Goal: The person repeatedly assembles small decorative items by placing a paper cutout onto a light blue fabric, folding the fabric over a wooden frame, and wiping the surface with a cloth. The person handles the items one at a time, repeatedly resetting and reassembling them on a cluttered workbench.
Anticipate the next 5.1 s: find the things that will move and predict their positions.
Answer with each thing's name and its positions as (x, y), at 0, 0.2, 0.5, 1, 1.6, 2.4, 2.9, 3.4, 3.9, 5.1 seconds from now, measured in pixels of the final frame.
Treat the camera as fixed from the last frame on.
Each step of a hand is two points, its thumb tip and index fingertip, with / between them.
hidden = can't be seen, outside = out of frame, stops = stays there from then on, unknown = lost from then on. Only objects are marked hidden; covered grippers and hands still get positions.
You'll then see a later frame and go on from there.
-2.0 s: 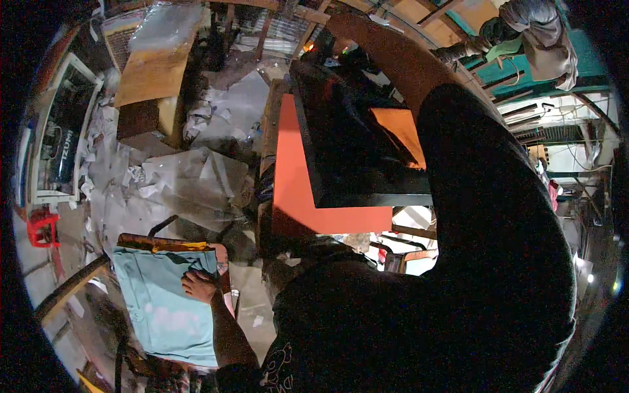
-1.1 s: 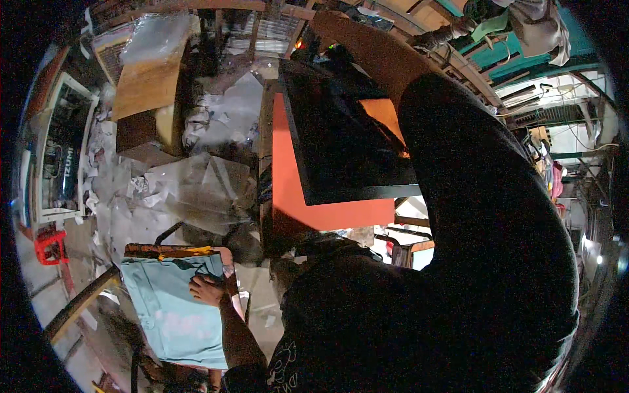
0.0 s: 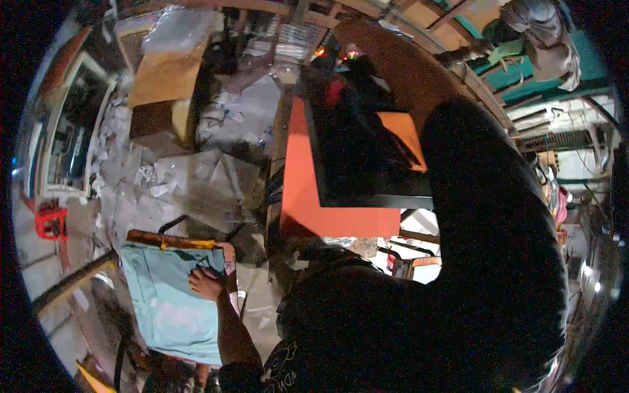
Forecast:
light blue fabric with bunny print: (174, 301) (175, 298) (176, 311) (178, 304) (178, 300) (177, 308) (168, 296) hidden hidden (297, 360)
black heat press lid with handle: (366, 149) (428, 173) stops
left hand: (204, 265)/(198, 270) (205, 261)/(197, 267) (207, 264)/(198, 265) (205, 272)/(204, 275) (194, 265)/(201, 264) (206, 276)/(210, 275) (201, 267)/(199, 259) (286, 256)/(286, 240) (317, 280)/(318, 259) (294, 365)/(289, 355)
right hand: (337, 44)/(345, 35) (299, 20)/(323, 15) (264, 209)/(270, 133) (298, 310)/(300, 297) (313, 299)/(312, 287) (276, 285)/(276, 275) (315, 280)/(316, 274) (326, 318)/(327, 319) (346, 304)/(346, 306) (372, 339)/(371, 323)

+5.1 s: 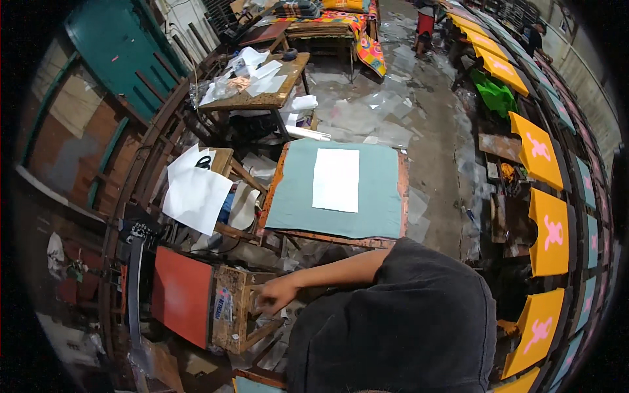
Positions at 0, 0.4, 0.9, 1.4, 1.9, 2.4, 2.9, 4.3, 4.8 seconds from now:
light blue fabric with bunny print: (255, 387) (219, 370) (231, 304) (291, 276) (260, 305) (252, 336) (268, 345) (274, 329) (268, 302)
left hand: outside/(221, 392) (246, 388)/(217, 386) (175, 315)/(171, 305) (243, 308)/(239, 301) (233, 355)/(228, 348) (220, 370)/(222, 376) (230, 380)/(231, 381) (216, 362)/(219, 360) (201, 341)/(200, 338)
right hand: (273, 318)/(266, 310) (243, 368)/(215, 358) (286, 268)/(286, 266) (339, 251)/(333, 238) (310, 247)/(308, 239) (284, 263)/(280, 255) (328, 283)/(321, 283) (340, 280)/(339, 277) (332, 262)/(333, 256)

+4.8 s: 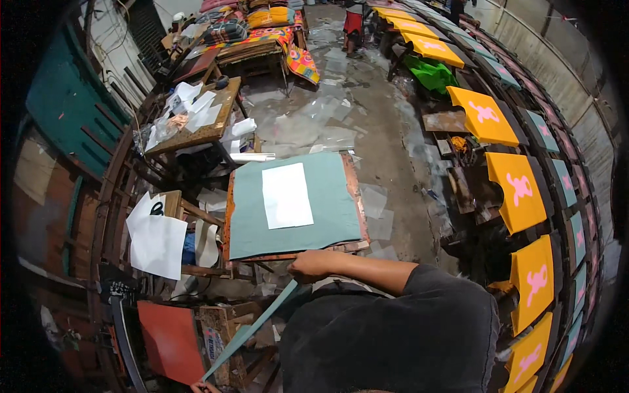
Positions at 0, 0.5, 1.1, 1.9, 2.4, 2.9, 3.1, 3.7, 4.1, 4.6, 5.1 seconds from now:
light blue fabric with bunny print: (250, 331) (249, 334) (246, 357) outside (211, 385) (142, 365) (157, 363) (172, 347) (176, 348) stops
left hand: (201, 383)/(200, 381) outside outside outside outside unknown
right hand: (300, 277)/(300, 272) (271, 268)/(270, 266) (264, 267)/(265, 263) (206, 267)/(203, 267) (157, 255)/(151, 253) (97, 276)/(95, 274) (145, 291)/(137, 289) (179, 295)/(175, 292) (189, 295)/(186, 292) (198, 284)/(203, 289) (179, 268)/(184, 272)

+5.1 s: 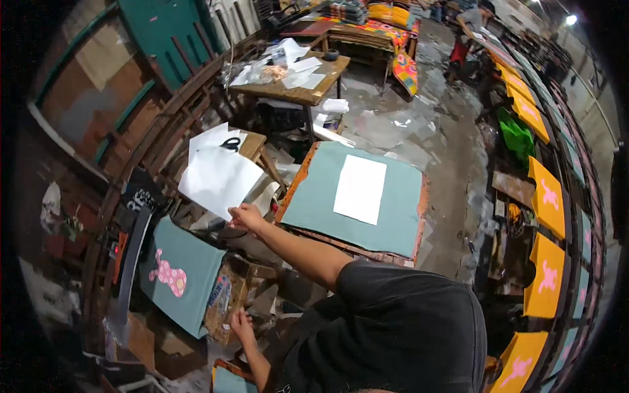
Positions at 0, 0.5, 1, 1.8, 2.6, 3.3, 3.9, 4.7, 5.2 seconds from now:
white paper sheet: (219, 182) (220, 205) (217, 226) (176, 280) (173, 281) (172, 280) (156, 274) hidden hidden
black heat press lid with handle: (131, 265) (131, 265) (131, 265) (131, 265) (131, 265) (131, 265) (131, 265) (164, 271) (174, 271)
left hand: (240, 311)/(245, 312) (219, 228)/(224, 223) (224, 246)/(222, 236) (174, 295)/(172, 300) (176, 308)/(178, 313) (179, 307)/(181, 317) (66, 247)/(58, 248) (139, 272)/(118, 261) (204, 289)/(188, 286)
right hand: (228, 210)/(230, 216) (240, 237)/(243, 239) (254, 230)/(254, 229) (208, 280)/(210, 282) (231, 295)/(234, 297) (307, 282)/(313, 281) (322, 285)/(325, 280) (329, 283)/(334, 284) (307, 280)/(313, 281)

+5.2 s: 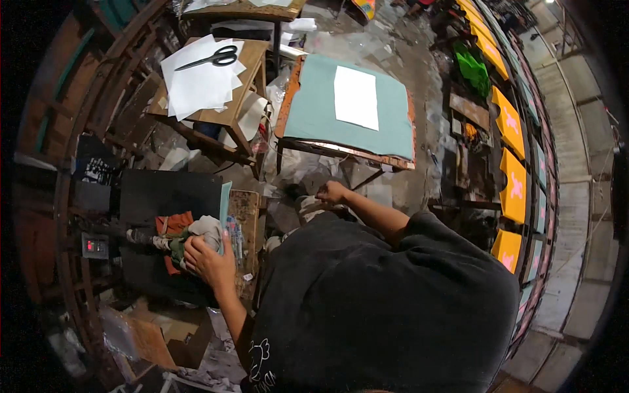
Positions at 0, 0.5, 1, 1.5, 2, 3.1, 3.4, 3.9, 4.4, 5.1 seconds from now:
white paper sheet: (356, 97) (355, 99) (352, 92) (350, 72) (349, 59) (174, 112) (195, 98) (210, 85) (201, 90) (201, 90)
left hand: (221, 236)/(200, 241) (320, 158)/(313, 143) (337, 164)/(341, 141) (338, 162)/(342, 140) (295, 59)/(321, 75) (169, 120)/(141, 133) (207, 103)/(184, 105) (209, 101)/(188, 92) (153, 277)/(152, 276) (203, 272)/(192, 264)
right hand: (316, 196)/(319, 196) (358, 122)/(348, 129) (361, 98)/(355, 101) (365, 34)/(361, 34) (360, 70)/(355, 78) (338, 103)/(353, 86) (334, 110)/(348, 95) (339, 141)/(351, 123) (341, 136)/(353, 122) (219, 274)/(209, 247)

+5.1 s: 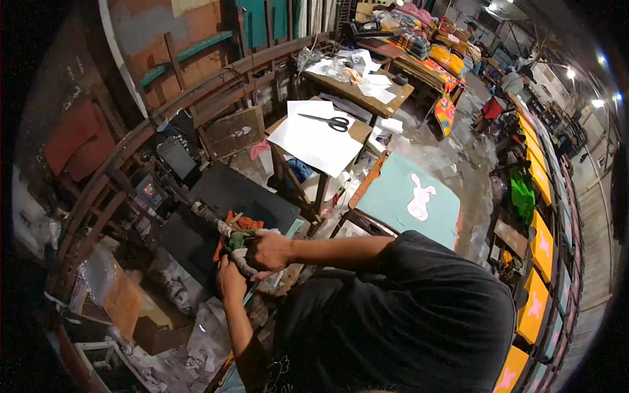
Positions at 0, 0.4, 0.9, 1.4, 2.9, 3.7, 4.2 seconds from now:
orange cloth: (239, 226) (226, 218) (207, 205) (188, 189) (288, 295) (216, 184) (211, 196)
black heat press lid with handle: (231, 224) (225, 223) (215, 210) (197, 199) stops
left hand: (239, 276)/(234, 265) (239, 261)/(233, 250) (196, 227)/(196, 223) (173, 224)/(178, 208) (254, 323)/(253, 320) (249, 359)/(234, 363) (252, 363)/(237, 367)
right hand: (263, 280)/(265, 256) (256, 266)/(254, 241) (133, 142)/(130, 115) (311, 210)/(314, 211) (288, 275)/(279, 281) (216, 205)/(212, 195) (205, 223)/(202, 213)

